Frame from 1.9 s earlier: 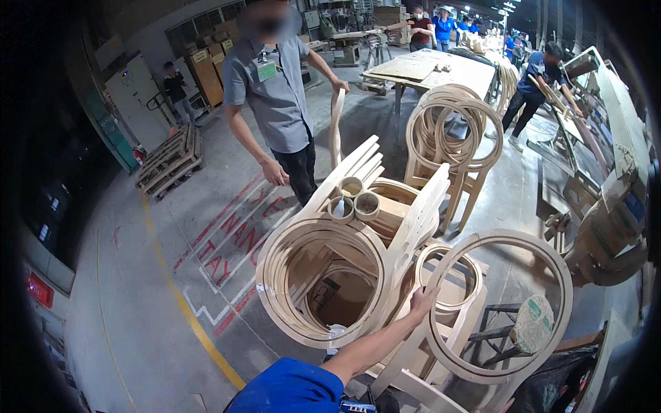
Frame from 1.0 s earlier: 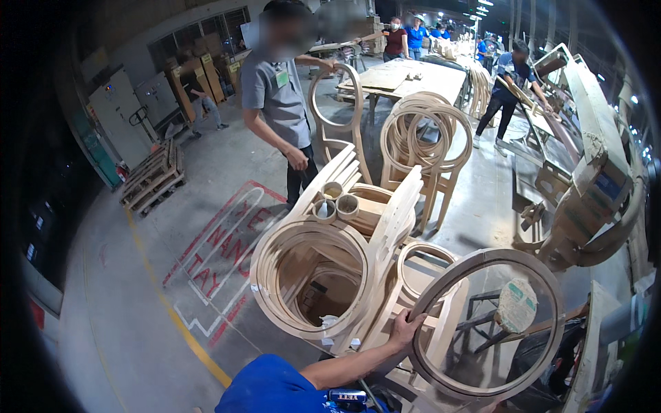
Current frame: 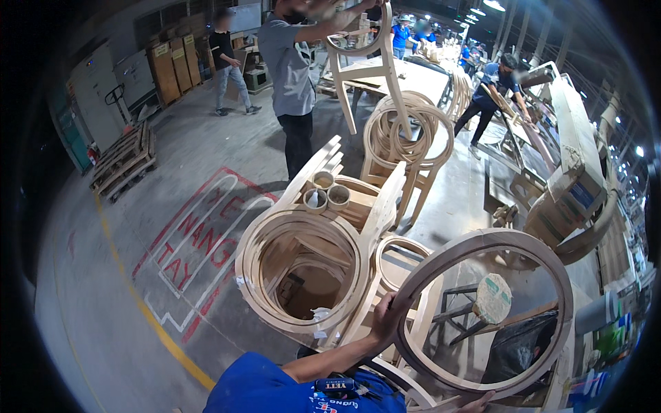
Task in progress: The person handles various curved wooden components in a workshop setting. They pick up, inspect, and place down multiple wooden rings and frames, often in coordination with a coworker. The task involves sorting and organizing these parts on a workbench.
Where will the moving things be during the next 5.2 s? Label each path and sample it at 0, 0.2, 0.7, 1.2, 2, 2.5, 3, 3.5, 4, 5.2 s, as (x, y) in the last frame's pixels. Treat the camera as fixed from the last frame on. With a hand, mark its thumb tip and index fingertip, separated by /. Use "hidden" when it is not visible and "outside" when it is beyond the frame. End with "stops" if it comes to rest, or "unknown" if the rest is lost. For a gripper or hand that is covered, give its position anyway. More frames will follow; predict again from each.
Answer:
wooden chair-back frame with oval ring: (477, 330) (476, 338) (547, 274) (413, 249) (431, 261) (474, 271) (467, 253) (456, 245) (458, 248) (474, 279)
left hand: (405, 298)/(406, 300) (396, 291)/(402, 302) (448, 111)/(482, 121) (389, 172)/(406, 176) (405, 231)/(390, 213) (405, 228)/(401, 214) (356, 201)/(364, 205) (346, 195)/(354, 203) (356, 202)/(363, 206) (427, 253)/(427, 232)
right hand: (487, 384)/(491, 384) (501, 396)/(501, 392) (571, 362)/(573, 340) (454, 298)/(455, 293) (476, 303)/(495, 291) (492, 326)/(512, 314) (521, 304)/(515, 305) (524, 293)/(508, 304) (517, 298)/(505, 312) (516, 323)/(506, 319)

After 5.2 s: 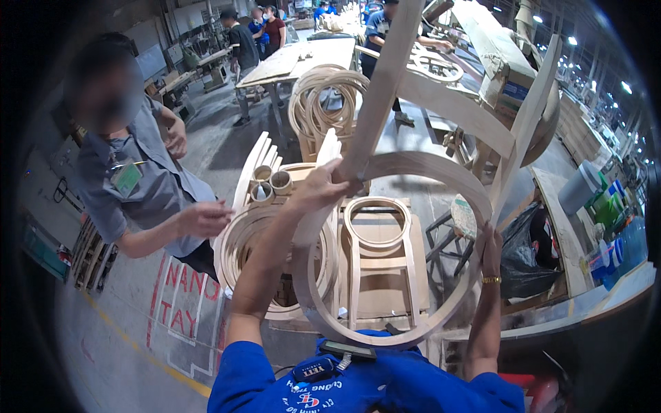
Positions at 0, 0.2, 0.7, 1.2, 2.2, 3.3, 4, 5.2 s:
wooden chair-back frame with oval ring: (413, 191) (420, 188) (414, 182) (350, 194) (236, 127) stops
left hand: (357, 186)/(354, 170) (341, 214)/(337, 208) (314, 238)/(304, 229) (215, 233)/(216, 232) (311, 333)/(312, 340) (298, 342)/(297, 346) (310, 343)/(310, 346) (314, 341)/(314, 346)
right hand: (489, 221)/(479, 223) (483, 234)/(485, 234) (458, 220)/(463, 215) (377, 183)/(372, 189) (395, 293)/(394, 293) (391, 340)/(393, 340) (399, 345)/(400, 346) (395, 339)/(396, 340)

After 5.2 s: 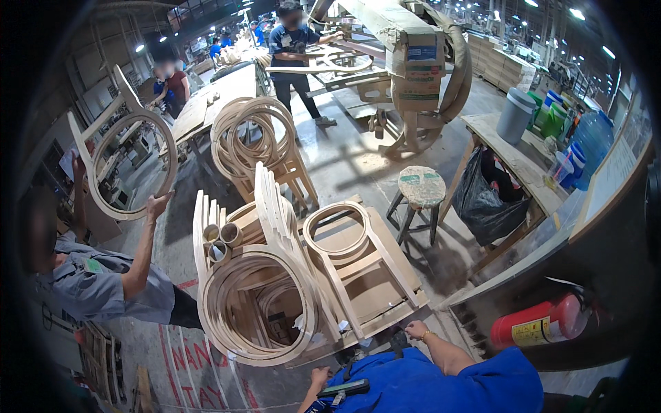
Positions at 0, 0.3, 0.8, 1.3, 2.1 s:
left hand: (330, 364)/(332, 368) (331, 364)/(333, 368) (331, 367)/(332, 369) (332, 365)/(334, 368) (337, 395)/(336, 399)

